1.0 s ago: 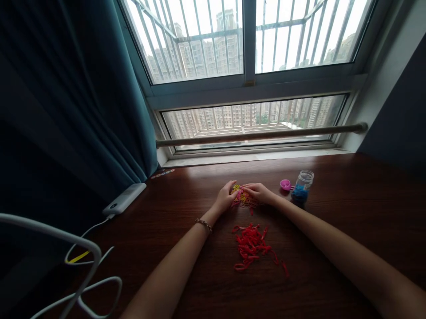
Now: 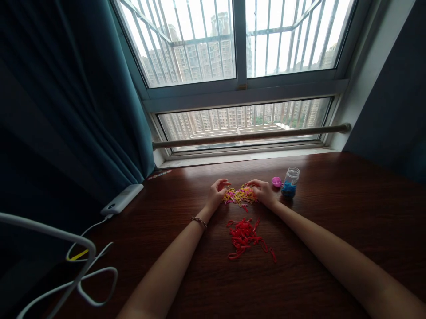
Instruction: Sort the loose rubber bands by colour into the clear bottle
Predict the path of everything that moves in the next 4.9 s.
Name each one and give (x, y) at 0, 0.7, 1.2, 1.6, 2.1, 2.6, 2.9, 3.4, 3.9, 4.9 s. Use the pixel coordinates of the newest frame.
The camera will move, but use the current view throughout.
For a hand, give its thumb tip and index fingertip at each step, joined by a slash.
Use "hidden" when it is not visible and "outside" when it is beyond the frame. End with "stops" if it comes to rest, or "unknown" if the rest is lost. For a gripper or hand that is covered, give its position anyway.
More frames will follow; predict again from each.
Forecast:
clear plastic bottle: (290, 183) (290, 183) (290, 183) (290, 183) (290, 183) (290, 183) (290, 183) (290, 183) (290, 183) (278, 221)
left hand: (228, 187)/(228, 181) (225, 201)/(230, 199) (233, 214)/(245, 206) (236, 218)/(248, 211) (237, 215)/(246, 214) (239, 216)/(245, 214) (241, 218)/(246, 217) (238, 248)/(239, 225) (247, 239)/(243, 236) (249, 222)/(249, 219)
right hand: (254, 187)/(247, 187) (264, 203)/(268, 210) (263, 217)/(259, 216) (262, 217)/(257, 216) (263, 215)/(258, 215) (260, 223)/(250, 214) (261, 223)/(252, 217) (258, 233)/(249, 226) (288, 187)/(306, 174) (284, 232)/(274, 213)

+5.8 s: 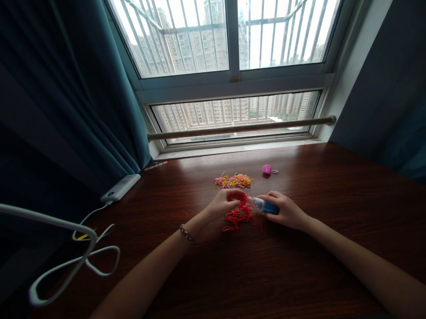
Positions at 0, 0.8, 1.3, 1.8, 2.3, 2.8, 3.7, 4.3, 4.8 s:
clear plastic bottle: (262, 206) (261, 207) (262, 206) (258, 204) (216, 188) (210, 197) (218, 206) stops
bunch of red rubber bands: (240, 213) (241, 215) (241, 215) (241, 215) (241, 215) (233, 214) stops
left hand: (243, 204)/(247, 196) (244, 201)/(244, 200) (244, 198)/(244, 193) (258, 214)/(258, 198) (219, 194)/(214, 181) (213, 203)/(209, 192) (219, 212)/(220, 199) stops
right hand: (267, 214)/(257, 199) (264, 218)/(255, 202) (264, 217)/(256, 200) (262, 213)/(259, 200) (256, 225)/(256, 221) (238, 223)/(236, 206) (235, 201)/(234, 199) (234, 198)/(233, 198) (234, 198)/(234, 198)

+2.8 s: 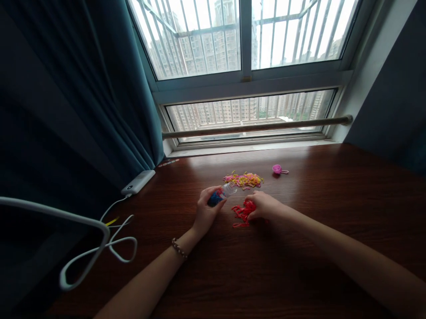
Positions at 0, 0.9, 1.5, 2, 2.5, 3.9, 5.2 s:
clear plastic bottle: (222, 194) (230, 202) (230, 202) (230, 202) (230, 202) (218, 193) (211, 189)
left hand: (225, 200)/(221, 189) (231, 208)/(232, 196) (231, 208)/(232, 196) (232, 208)/(232, 195) (231, 207)/(231, 195) (218, 198)/(215, 188) (212, 193)/(208, 185)
right hand: (249, 220)/(247, 204) (247, 199)/(245, 197) (246, 196)/(245, 195) (245, 195)/(246, 195) (248, 193)/(248, 192) (251, 187)/(245, 186) (255, 196)/(246, 197)

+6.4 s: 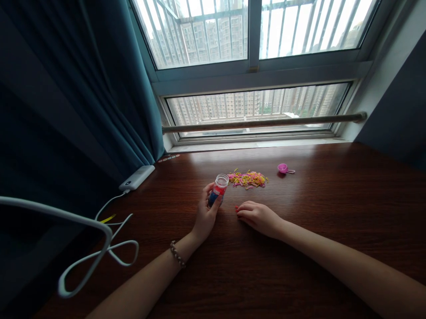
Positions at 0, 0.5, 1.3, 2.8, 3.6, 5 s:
clear plastic bottle: (218, 191) (224, 195) (229, 200) (233, 203) (232, 203) (226, 201)
bunch of red rubber bands: (238, 211) (259, 214) (257, 211) (245, 201) (245, 201) (255, 216)
left hand: (220, 196)/(215, 185) (226, 202)/(222, 190) (230, 205)/(229, 192) (233, 210)/(232, 197) (233, 209)/(231, 195) (230, 208)/(225, 194)
right hand: (241, 218)/(235, 219) (258, 214)/(257, 215) (258, 208)/(256, 209) (250, 201)/(248, 202) (251, 195)/(251, 195) (248, 203)/(246, 182)

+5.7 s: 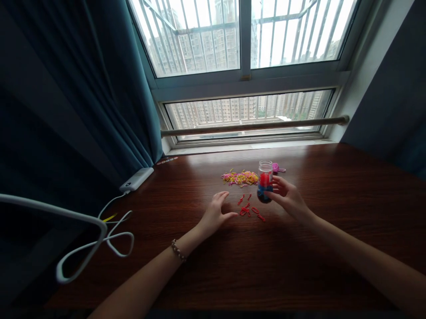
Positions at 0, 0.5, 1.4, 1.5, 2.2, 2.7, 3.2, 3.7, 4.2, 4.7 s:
clear plastic bottle: (265, 182) (280, 183) (283, 180) (283, 181) (283, 182) (283, 181) (271, 196) (268, 199) (270, 197) (272, 191)
bunch of red rubber bands: (249, 209) (259, 215) (251, 208) (251, 208) (260, 207) (256, 209) (255, 199) (253, 188) (263, 195) (267, 188)
left hand: (237, 213)/(232, 193) (263, 226)/(262, 195) (247, 220)/(249, 204) (247, 219)/(247, 207) (269, 217)/(259, 207) (251, 212)/(254, 213) unknown
right hand: (266, 193)/(266, 178) (282, 192)/(281, 182) (284, 188)/(284, 179) (283, 188)/(284, 179) (283, 189)/(284, 179) (283, 189)/(284, 179) (277, 206)/(271, 192) (273, 210)/(266, 197) (276, 205)/(269, 193) (277, 200)/(273, 187)

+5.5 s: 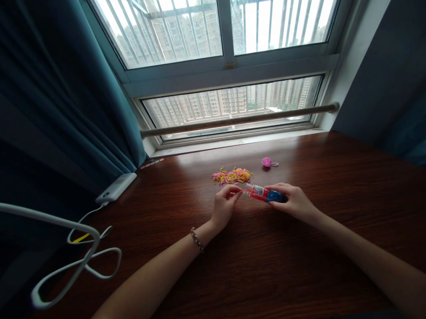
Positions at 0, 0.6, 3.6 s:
clear plastic bottle: (264, 193) (268, 181) (275, 163)
bunch of red rubber bands: (258, 192) (264, 177) (276, 159)
left hand: (242, 192)/(241, 192) (237, 190)/(238, 181) unknown
right hand: (272, 202)/(264, 189) (274, 189)/(273, 176) unknown

